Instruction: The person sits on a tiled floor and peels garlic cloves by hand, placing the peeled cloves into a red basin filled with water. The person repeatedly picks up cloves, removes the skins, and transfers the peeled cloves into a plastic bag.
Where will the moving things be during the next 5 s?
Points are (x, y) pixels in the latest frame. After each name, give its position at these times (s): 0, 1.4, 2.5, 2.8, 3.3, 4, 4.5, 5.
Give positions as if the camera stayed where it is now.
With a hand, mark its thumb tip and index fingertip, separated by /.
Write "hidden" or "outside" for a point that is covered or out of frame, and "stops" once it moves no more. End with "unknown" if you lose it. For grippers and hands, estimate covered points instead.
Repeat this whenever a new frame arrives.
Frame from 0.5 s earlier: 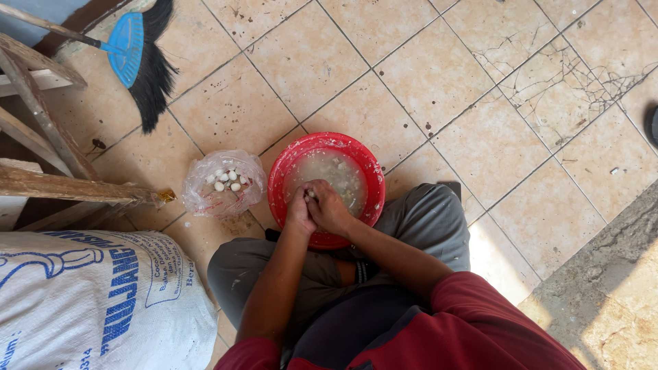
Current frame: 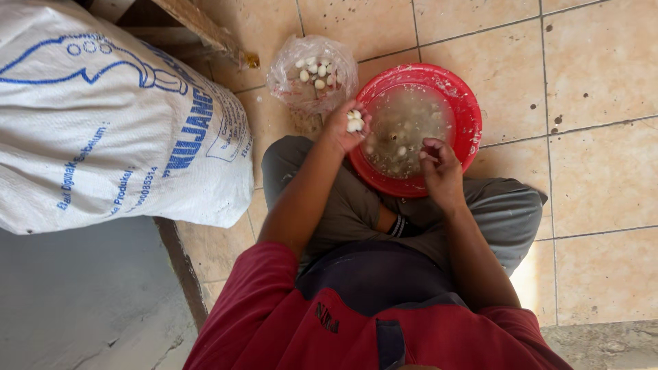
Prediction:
left hand: (355, 102)/(358, 108) (370, 154)/(376, 151) (378, 148)/(379, 139) (394, 145)/(392, 130) (388, 132)/(386, 113) (375, 118)/(372, 111) (382, 121)/(384, 121) (377, 136)/(385, 122)
right hand: (422, 153)/(426, 140) (398, 166)/(399, 165) (409, 156)/(411, 151) (413, 159)/(413, 147) (430, 131)/(426, 132) (423, 144)/(418, 134) (399, 137)/(400, 132) (399, 134)/(403, 138)

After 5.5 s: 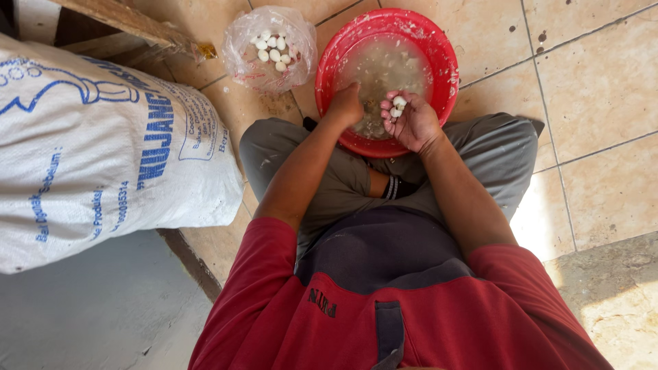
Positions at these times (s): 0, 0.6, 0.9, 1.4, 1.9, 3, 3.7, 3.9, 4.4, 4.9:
handful of small white peeled eggs: (397, 106) (367, 106) (353, 106) (331, 106) (263, 52) hidden hidden hidden hidden hidden
small white peeled egg: hidden hidden hidden hidden hidden (380, 107) (391, 91) (379, 101) (270, 73) hidden
left hand: (359, 99)/(361, 81) (370, 105)/(376, 111) (363, 99)/(379, 107) (327, 87)/(331, 91) (246, 37)/(253, 39) (264, 55)/(262, 53) (363, 111)/(366, 109) (373, 86)/(381, 94) (266, 56)/(269, 58) (354, 93)/(352, 76)
right hand: (407, 88)/(391, 95) (405, 104)/(400, 111) (400, 106)/(394, 113) (398, 122)/(399, 115) (359, 125)/(356, 115) (375, 113)/(381, 104) (387, 98)/(388, 88) (374, 109)/(380, 94) (351, 117)/(348, 111) (362, 119)/(360, 108)

